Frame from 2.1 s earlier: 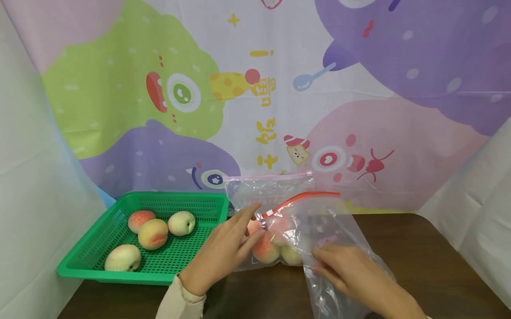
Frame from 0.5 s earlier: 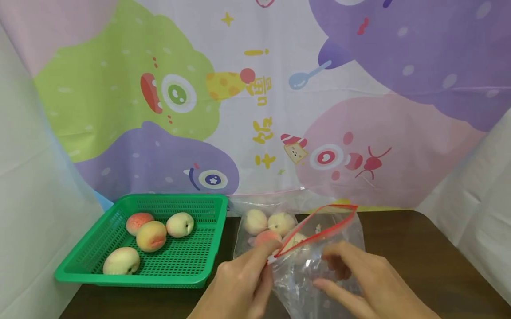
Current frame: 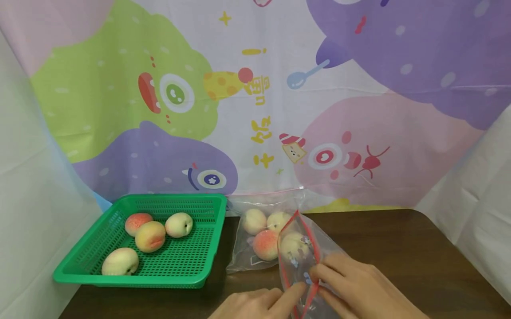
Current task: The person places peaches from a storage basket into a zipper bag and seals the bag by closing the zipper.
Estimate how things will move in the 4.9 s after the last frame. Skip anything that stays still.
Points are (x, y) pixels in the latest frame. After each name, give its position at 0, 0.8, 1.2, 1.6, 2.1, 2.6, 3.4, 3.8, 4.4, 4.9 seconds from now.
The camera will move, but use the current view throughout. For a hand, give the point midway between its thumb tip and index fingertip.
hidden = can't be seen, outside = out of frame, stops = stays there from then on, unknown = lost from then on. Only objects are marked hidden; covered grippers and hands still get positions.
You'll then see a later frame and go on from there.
clear zipper bag with red zip: (311, 266) (307, 258) (303, 274) (303, 288) (298, 282) (300, 279) (301, 282) (299, 280) stops
left hand: (303, 303) (262, 270) (280, 300) (264, 295) (264, 302) (270, 301) (267, 307) (271, 304) (249, 272) (232, 251)
right hand: (307, 278) (326, 282) (314, 295) (319, 296) (314, 282) (305, 287) (316, 285) (311, 276) (313, 271) (314, 272)

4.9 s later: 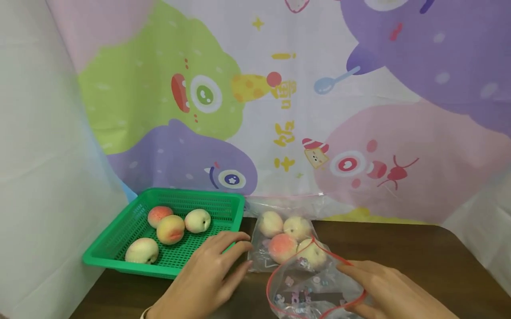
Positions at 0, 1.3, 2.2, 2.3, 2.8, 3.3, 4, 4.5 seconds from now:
pale peach with red blush: (142, 252) (142, 252) (145, 249) (145, 250) (145, 251) (151, 251) (149, 234) (148, 229)
left hand: (252, 251) (186, 249) (161, 237) (158, 234) (153, 234) (162, 235) (158, 224) (155, 221)

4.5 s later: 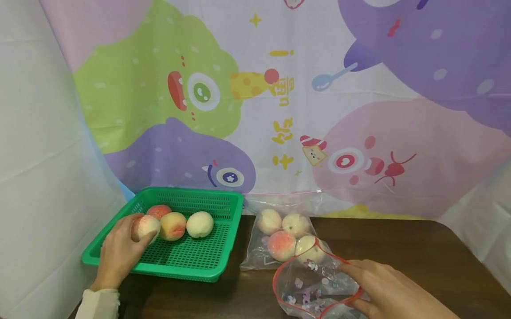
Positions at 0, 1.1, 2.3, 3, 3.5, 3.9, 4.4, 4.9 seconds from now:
clear zipper bag with red zip: (316, 283) (317, 282) (318, 283) (319, 283) (322, 284) (324, 284) (322, 284) (324, 290)
pale peach with red blush: (146, 229) (181, 230) (240, 255) (274, 262) (287, 269) (295, 274) (291, 280) (292, 292)
left hand: (153, 220) (190, 225) (245, 251) (276, 256) (289, 265) (298, 272) (294, 274) (294, 291)

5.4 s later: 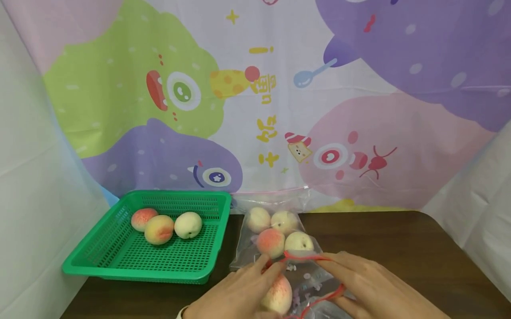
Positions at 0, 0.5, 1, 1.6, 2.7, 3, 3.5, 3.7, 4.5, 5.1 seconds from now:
clear zipper bag with red zip: (310, 287) (321, 273) (313, 270) (313, 271) (309, 273) stops
pale peach with red blush: (275, 294) (338, 294) stops
left hand: (287, 286) (283, 278) (275, 248) (276, 262) (254, 247) (241, 239) (223, 226) (218, 221) (194, 211) (177, 209)
right hand: (312, 273) (316, 262) (319, 257) (324, 258) (317, 255) (315, 255) (317, 255) (316, 256) (324, 256) (318, 254)

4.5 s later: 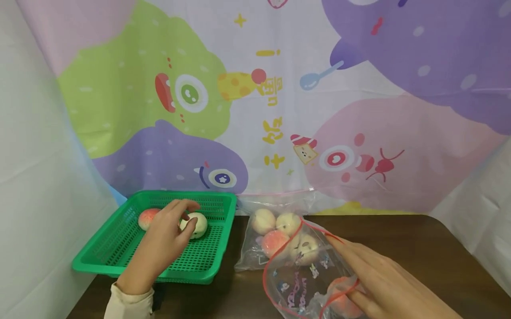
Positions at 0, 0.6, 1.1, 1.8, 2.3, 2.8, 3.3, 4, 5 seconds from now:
cream peach with pink tip: (194, 225) (194, 225) (194, 225) (194, 225) (194, 225) (197, 229) (201, 234) (214, 221) (222, 228)
yellow-orange peach: (166, 229) (166, 229) (168, 228) (168, 229) (178, 232) stops
left hand: (200, 211) (183, 209) (177, 221) (178, 220) (201, 213) (206, 222) (210, 228) (221, 218) (225, 225)
right hand: (329, 259) (324, 256) (326, 257) (319, 258) (317, 255) (318, 256) (318, 257) (316, 256) (319, 260)

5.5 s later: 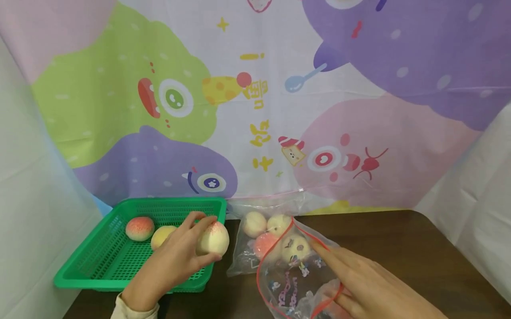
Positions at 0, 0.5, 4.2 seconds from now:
cream peach with pink tip: (213, 239) (218, 243) (302, 293)
left hand: (221, 234) (225, 239) (282, 289)

